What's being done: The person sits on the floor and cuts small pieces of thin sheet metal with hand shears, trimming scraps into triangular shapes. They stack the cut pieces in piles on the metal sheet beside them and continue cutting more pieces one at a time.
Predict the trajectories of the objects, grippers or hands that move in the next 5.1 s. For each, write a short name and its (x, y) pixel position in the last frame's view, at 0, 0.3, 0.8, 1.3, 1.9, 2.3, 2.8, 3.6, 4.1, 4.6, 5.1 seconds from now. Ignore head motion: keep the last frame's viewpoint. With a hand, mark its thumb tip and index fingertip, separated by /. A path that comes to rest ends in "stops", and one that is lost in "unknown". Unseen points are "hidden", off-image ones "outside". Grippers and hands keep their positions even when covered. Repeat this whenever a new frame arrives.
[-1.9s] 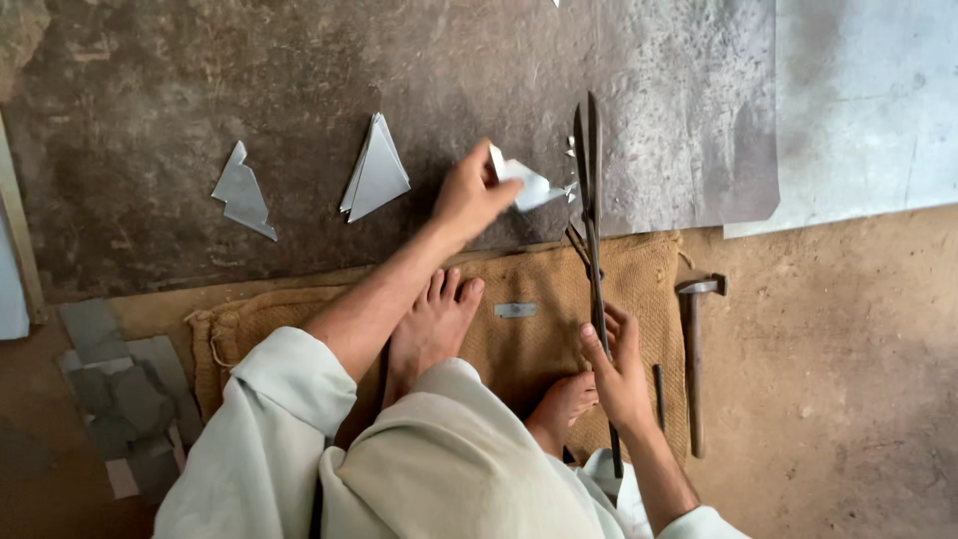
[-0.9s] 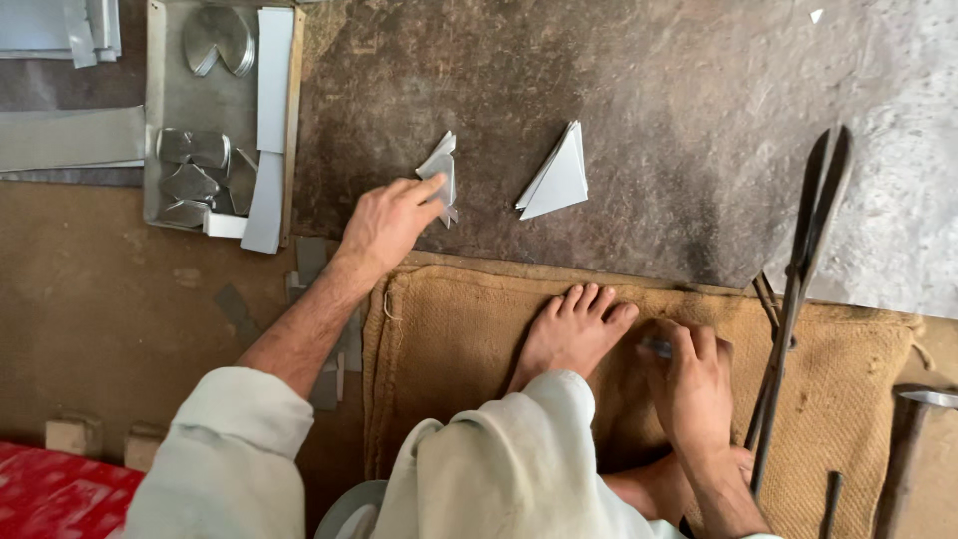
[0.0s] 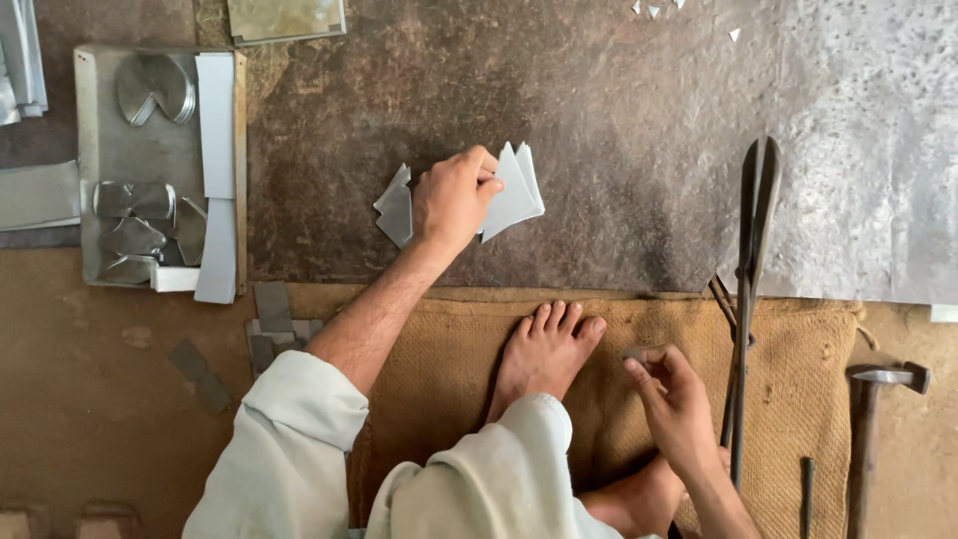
small rectangular metal blade: (636, 356) (651, 332) (652, 292) (615, 310) (635, 335) (637, 337) (599, 407) (622, 331) (621, 348) (621, 360) (636, 360)
sheet metal triangle: (506, 198) (503, 196) (578, 309) (581, 316) (587, 385) (583, 369) (570, 355) (585, 317) (571, 304) (503, 216) (501, 211)
left hand: (503, 184)/(492, 170) (497, 186)/(486, 150) (584, 270)/(572, 280) (599, 278)/(583, 292) (610, 334)/(603, 330) (603, 328)/(588, 331) (582, 305)/(570, 312) (583, 305)/(568, 292) (567, 297)/(552, 286) (505, 203)/(501, 136) (496, 193)/(499, 145)
right hand: (629, 367)/(631, 359) (663, 340)/(651, 327) (657, 309)/(661, 287) (628, 313)/(638, 307) (649, 339)/(659, 337) (648, 345)/(657, 344) (608, 408)/(606, 401) (630, 338)/(630, 334) (606, 380)/(602, 370) (619, 368)/(633, 356) (610, 346)/(629, 325)

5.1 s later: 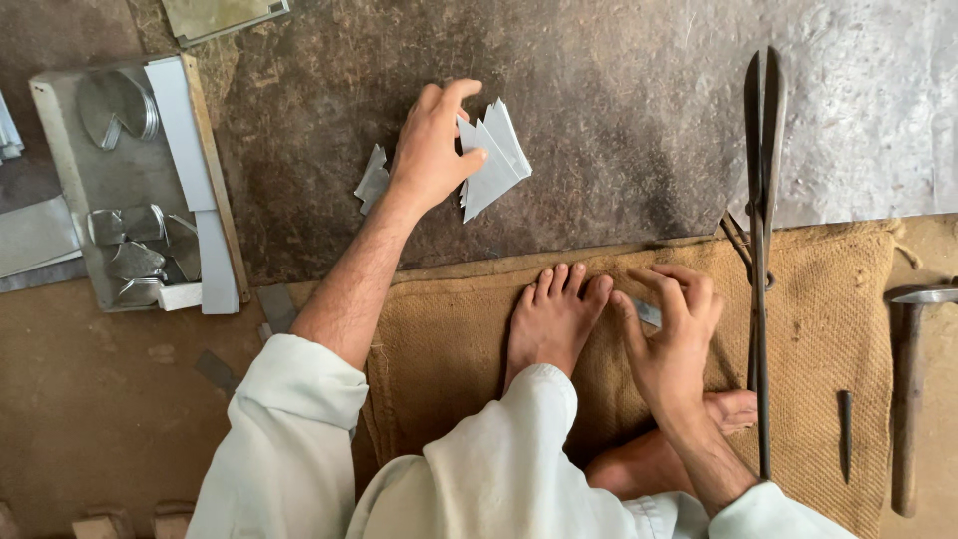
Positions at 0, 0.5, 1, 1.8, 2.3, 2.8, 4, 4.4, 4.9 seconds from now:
sheet metal triangle: (488, 174) (537, 215) (573, 272) (598, 255) (615, 254) (698, 132) (751, 131) (747, 136) (783, 123)
left hand: (480, 155)/(474, 103) (524, 203)/(511, 160) (576, 273)/(590, 233) (600, 274)/(585, 242) (596, 276)/(604, 214) (678, 168)/(683, 101) (731, 155)/(745, 110) (731, 159)/(722, 138) (747, 119)/(743, 105)
right hand: (619, 301)/(637, 276) (564, 296)/(597, 235) (562, 323)/(580, 244) (578, 292)/(603, 228) (629, 289)/(641, 244) (727, 331)/(784, 295) (718, 354)/(735, 368) (743, 344)/(734, 357) (749, 363)/(732, 357)

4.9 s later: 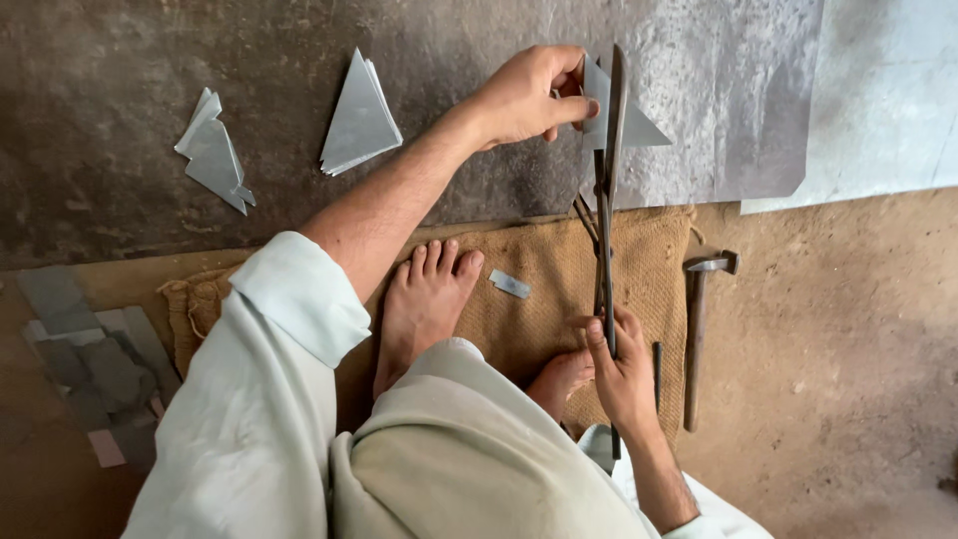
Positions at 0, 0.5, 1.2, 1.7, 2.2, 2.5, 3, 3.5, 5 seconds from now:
long iron shears: (605, 232) (606, 229) (608, 239) (610, 233) (613, 189) (613, 189) (613, 189) (613, 189) (606, 230)
sheet metal triangle: (617, 117) (621, 132) (618, 141) (620, 141) (549, 151) (510, 180) (447, 105) (461, 214) (583, 79)
left hand: (591, 110)/(587, 96) (594, 116)/(585, 102) (586, 127)/(586, 107) (582, 128)/(581, 114) (519, 175)/(505, 173) (493, 196)/(470, 197) (427, 151)/(426, 146) (468, 194)/(463, 177) (572, 78)/(570, 42)
right hand: (591, 325)/(577, 322) (588, 325)/(571, 322) (593, 314)/(572, 311) (584, 314)/(578, 312) (574, 220)/(599, 210) (511, 224)/(532, 228) (488, 173)/(490, 150) (468, 269)/(484, 212) (589, 343)/(606, 323)

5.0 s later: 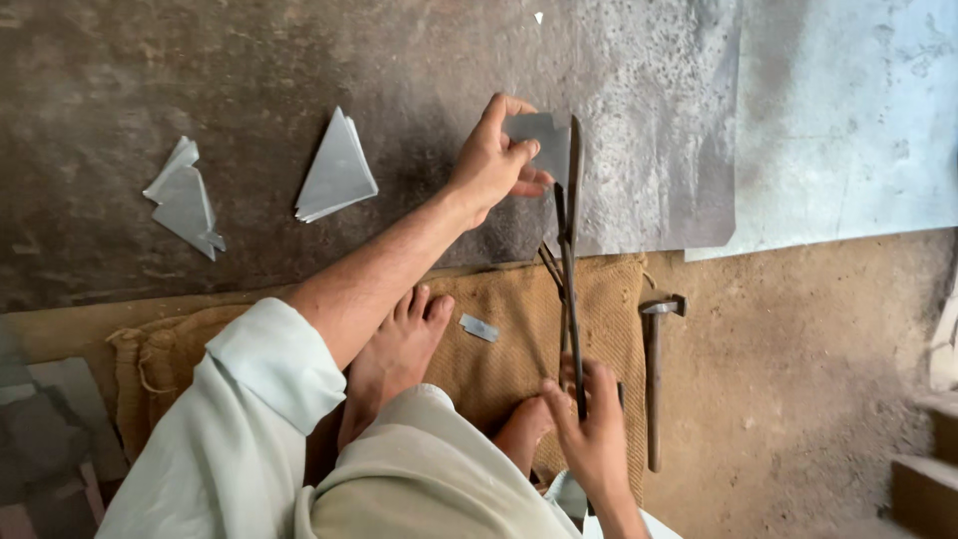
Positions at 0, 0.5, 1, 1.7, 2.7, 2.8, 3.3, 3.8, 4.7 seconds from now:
long iron shears: (569, 277) (567, 272) (563, 267) (568, 279) (558, 272) (561, 274) (569, 228) (569, 228) (571, 280)
sheet metal triangle: (542, 144) (540, 162) (540, 159) (539, 208) (535, 198) (539, 196) (515, 258) (517, 257) (586, 158)
left hand: (532, 142)/(530, 112) (537, 166)/(539, 139) (536, 165)/(534, 138) (540, 221)/(541, 179) (533, 215)/(539, 177) (533, 209)/(539, 171) (514, 266)/(514, 225) (491, 265)/(497, 243) (557, 182)/(562, 154)
right hand: (555, 386)/(570, 366) (556, 372)/(551, 353) (547, 362)/(546, 361) (556, 366)/(545, 365) (550, 357)/(549, 347) (553, 357)/(553, 344) (555, 273)/(565, 247) (553, 278)/(573, 261) (562, 362)/(542, 354)

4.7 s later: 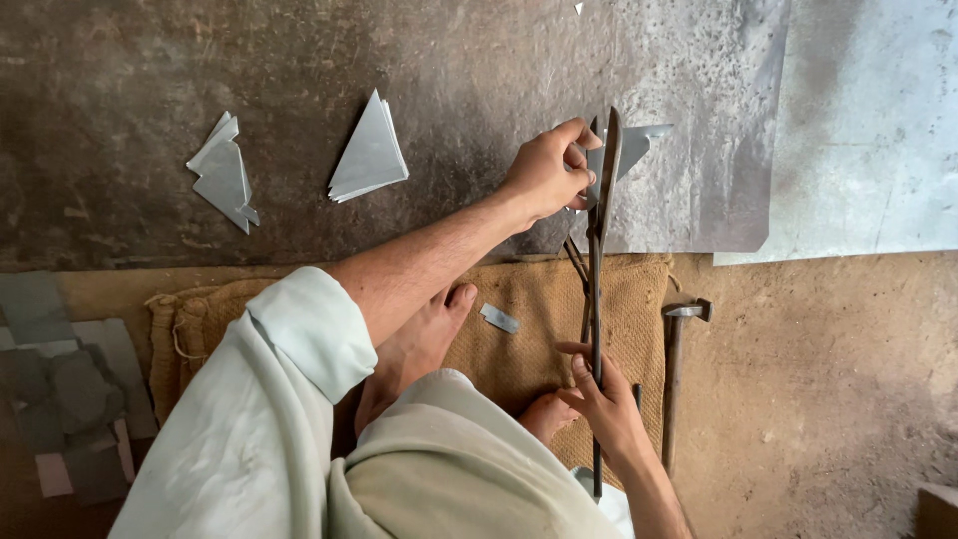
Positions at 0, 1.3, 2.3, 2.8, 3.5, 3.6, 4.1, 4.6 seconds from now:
sheet metal triangle: (620, 154) hidden (566, 262) (548, 153) (554, 209) (552, 209) (550, 222) (547, 204)
left hand: (588, 178)/(595, 149) (545, 180)/(546, 181) (568, 250)/(579, 234) (556, 150)/(561, 132) (566, 198)/(571, 181) (564, 196)/(568, 179) (563, 209)/(568, 194) (558, 187)/(558, 169)
right hand: (581, 358)/(562, 350) (621, 350)/(609, 335) (597, 300)/(615, 287) (566, 334)/(603, 292) (562, 354)/(572, 347) (561, 353)/(569, 345) (565, 348)/(569, 341) (560, 348)/(573, 333)

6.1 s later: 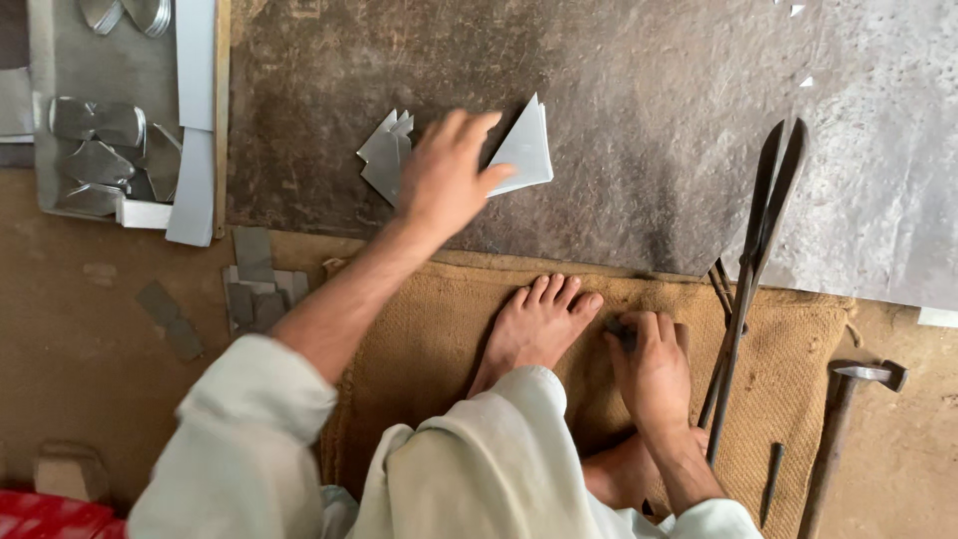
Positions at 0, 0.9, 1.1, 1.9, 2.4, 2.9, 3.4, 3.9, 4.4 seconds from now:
small rectangular metal blade: (620, 334) (639, 275) (630, 275) (608, 322) (635, 291) (665, 297) (629, 293) (623, 319) (619, 338)
sheet metal triangle: (522, 153) (591, 311) (591, 311) (588, 328) (601, 325) (595, 258) (604, 286) (577, 259) (516, 166)
left hand: (504, 175)/(485, 117) (598, 281)/(587, 286) (596, 279)/(587, 283) (591, 297)/(580, 299) (599, 291)/(589, 296) (587, 259)/(574, 241) (595, 280)/(576, 271) (570, 253)/(554, 240) (521, 158)/(526, 95)
right hand: (612, 340)/(627, 323) (648, 286)/(651, 278) (640, 287)/(645, 273) (637, 345)/(631, 328) (668, 322)/(665, 304) (680, 314)/(683, 308) (646, 325)/(643, 304) (591, 379)/(582, 358) (605, 342)/(626, 322)

